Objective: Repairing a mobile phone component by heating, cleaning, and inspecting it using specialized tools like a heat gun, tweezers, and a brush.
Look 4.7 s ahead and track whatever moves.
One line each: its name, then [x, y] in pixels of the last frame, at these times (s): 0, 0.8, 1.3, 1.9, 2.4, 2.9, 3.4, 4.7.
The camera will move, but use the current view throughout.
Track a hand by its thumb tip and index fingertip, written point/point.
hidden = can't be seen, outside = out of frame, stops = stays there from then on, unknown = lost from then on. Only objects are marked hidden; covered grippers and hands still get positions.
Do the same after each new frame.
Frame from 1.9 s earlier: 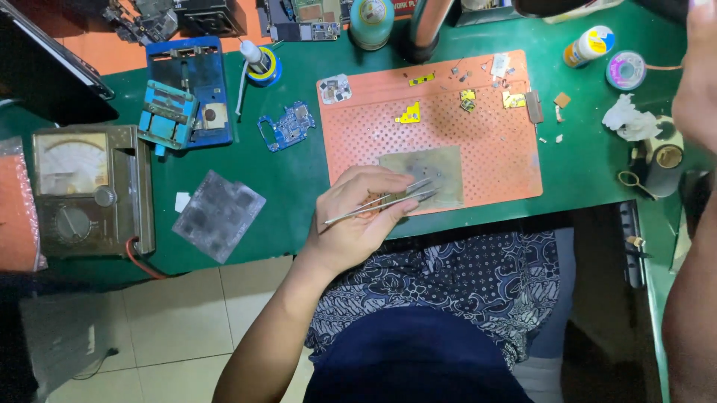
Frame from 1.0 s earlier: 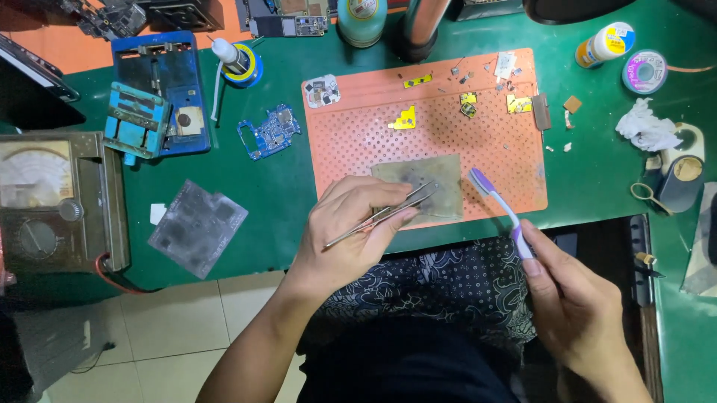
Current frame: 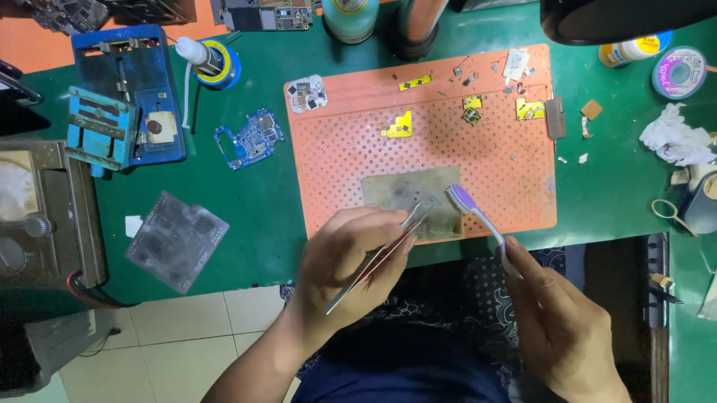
metal tweezers with red grip: [378, 259] [366, 264] [360, 270] [361, 272] [360, 265] [364, 271] [367, 268] [357, 275]
purple and white toothbrush: [501, 242] [464, 246] [452, 236] [490, 252] [489, 251] [488, 250] [488, 250] [456, 237]
left hand: [410, 240]/[398, 232] [399, 242]/[386, 240] [396, 245]/[386, 249] [397, 251]/[384, 246] [393, 245]/[373, 245] [404, 253]/[383, 250] [404, 251]/[384, 249] [394, 250]/[382, 252]
right hand: [510, 286]/[508, 249] [495, 298]/[480, 257] [496, 302]/[472, 250] [514, 304]/[503, 256] [511, 301]/[500, 258] [508, 303]/[501, 258] [507, 301]/[502, 257] [510, 302]/[472, 247]

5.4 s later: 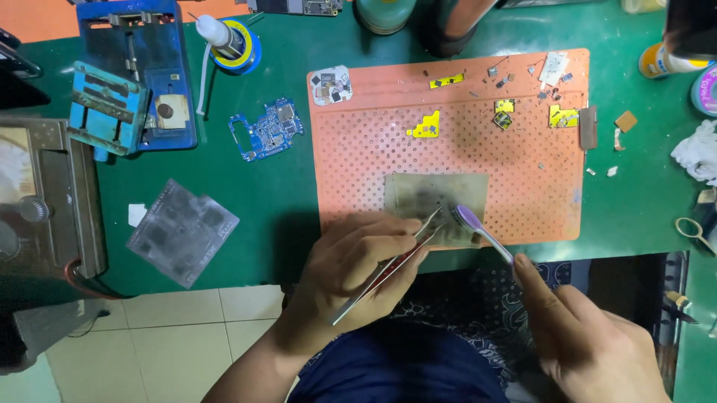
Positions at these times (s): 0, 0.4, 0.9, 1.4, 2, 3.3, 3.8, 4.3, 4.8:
metal tweezers with red grip: [388, 268] [383, 270] [381, 270] [382, 273] [382, 275] [383, 281] [377, 279] [378, 255] [372, 251]
purple and white toothbrush: [507, 256] [509, 258] [509, 259] [509, 260] [526, 247] [525, 277] [664, 173] [669, 180] [669, 180]
folding magnifying loupe: outside outside outside outside outside outside outside outside [477, 233]
left hand: [428, 253]/[410, 247] [427, 250]/[409, 248] [425, 250]/[405, 248] [426, 250]/[405, 248] [423, 250]/[404, 253] [416, 257]/[405, 262] [424, 262]/[410, 265] [425, 245]/[412, 247] [417, 240]/[403, 236]
right hand: [548, 307]/[525, 259] [548, 314]/[526, 259] [545, 312]/[526, 259] [543, 320]/[526, 259] [552, 301]/[539, 247] [564, 333]/[553, 273] [677, 212]/[698, 206] outside [469, 245]/[498, 211]

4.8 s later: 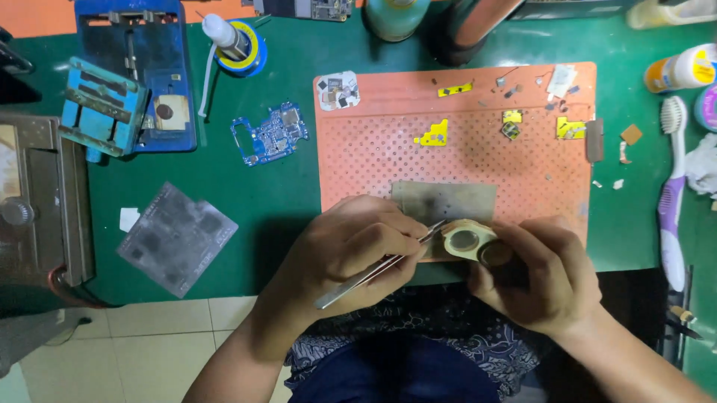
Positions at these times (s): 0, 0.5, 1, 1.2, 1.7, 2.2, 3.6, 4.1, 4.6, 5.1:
metal tweezers with red grip: [379, 265] [378, 263] [378, 262] [377, 262] [378, 262] [377, 263] [376, 260] [370, 265] [347, 257] [341, 256]
folding magnifying loupe: [484, 246] [487, 245] [489, 244] [489, 244] [488, 244] [488, 245] [487, 244] [695, 237] outside outside
crumpled white tissue: [704, 166] [704, 166] [704, 166] [704, 166] [704, 166] [704, 166] [704, 166] [704, 166] [704, 166] [683, 243]
left hand: [424, 253]/[412, 250] [423, 249]/[409, 241] [424, 245]/[409, 239] [423, 240]/[407, 239] [425, 239]/[408, 237] [426, 241]/[411, 236] [427, 236]/[406, 234] [426, 255]/[416, 239] [407, 251]/[392, 234] [400, 258]/[383, 237]
right hand: [474, 258]/[504, 224] [474, 261]/[507, 220] [474, 264]/[514, 219] [473, 266]/[513, 220] [474, 267]/[513, 221] [474, 267]/[512, 219] [474, 269]/[511, 220] [692, 258]/[670, 216] outside [665, 254]/[708, 250]

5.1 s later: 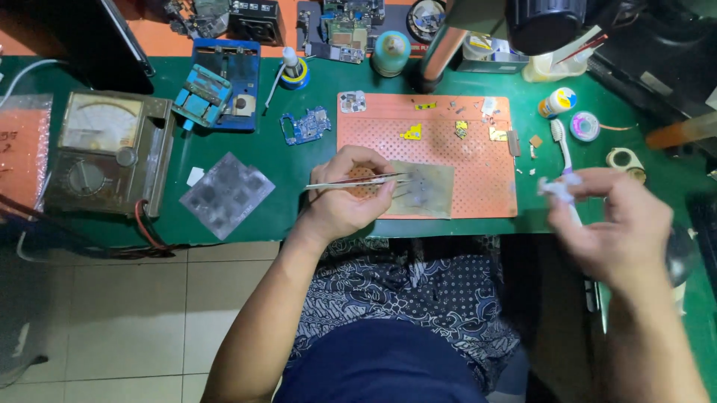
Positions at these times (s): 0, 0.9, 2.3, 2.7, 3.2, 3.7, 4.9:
metal tweezers with red grip: [356, 182] [359, 176] [470, 261] [479, 266] [490, 268] [488, 267] [472, 275]
crumpled white tissue: [559, 187] [432, 183] [416, 213] [425, 204] [428, 182] [429, 173] [426, 196]
left hand: [393, 185]/[383, 167] [383, 177]/[379, 151] [426, 227]/[405, 200] [413, 209]/[416, 205] [411, 179]/[416, 179] [422, 170]/[419, 169] [412, 204]/[420, 201]
right hand: [552, 195]/[570, 186] [446, 187]/[438, 181] [465, 280]/[462, 249] [481, 281]/[476, 250] [495, 285]/[489, 254] [494, 284]/[483, 252] [478, 286]/[469, 255]

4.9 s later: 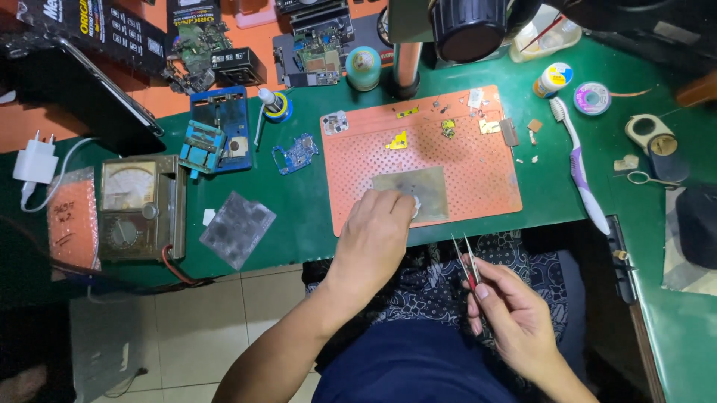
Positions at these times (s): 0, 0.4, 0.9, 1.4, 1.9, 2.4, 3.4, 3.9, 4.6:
metal tweezers with red grip: [474, 280] [434, 259] [381, 245] [387, 246] [389, 253] [651, 321] [504, 214] [498, 222] [463, 222]
crumpled white tissue: [414, 206] [381, 219] [370, 224] [372, 226] [372, 227] [280, 204] [267, 213] stops
left hand: [400, 217]/[408, 212] [374, 231]/[374, 222] [358, 235]/[350, 230] [357, 234]/[350, 235] [360, 245]/[351, 235] [279, 224]/[277, 208] [404, 188]/[387, 196] [397, 189]/[397, 183] [404, 196]/[393, 183]
right hand: [480, 290]/[469, 260] [439, 276]/[435, 243] [390, 266]/[382, 236] [404, 288]/[392, 249] [401, 283]/[397, 245] [632, 336]/[614, 289] [478, 218]/[474, 194] [471, 222]/[469, 204] [440, 221]/[441, 205]

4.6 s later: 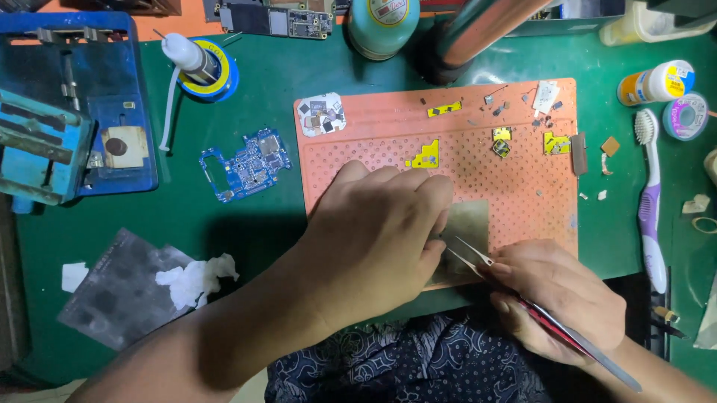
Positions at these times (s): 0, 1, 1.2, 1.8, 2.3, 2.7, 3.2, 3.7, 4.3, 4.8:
metal tweezers with red grip: [541, 315] [534, 310] [532, 312] [533, 308] [533, 308] [538, 311] outside [603, 330] [553, 305] [557, 308]
folding magnifying loupe: hidden hidden hidden hidden hidden hidden outside [511, 294] [495, 277] [490, 279]
left hand: [432, 247]/[424, 232] [436, 244]/[427, 228] [435, 243]/[426, 229] [436, 240]/[427, 228] [437, 242]/[428, 230] [437, 244]/[428, 229] [424, 245]/[425, 232] [420, 262]/[418, 236] [417, 240]/[423, 227] [432, 252]/[425, 226]
right hand: [498, 301]/[497, 274] [494, 298]/[494, 271] [495, 301]/[495, 271] [496, 299]/[497, 268] [494, 299]/[496, 267] [508, 305]/[503, 268] [709, 202]/outside [517, 323]/[534, 295] [482, 307]/[510, 271] [479, 318]/[510, 277]

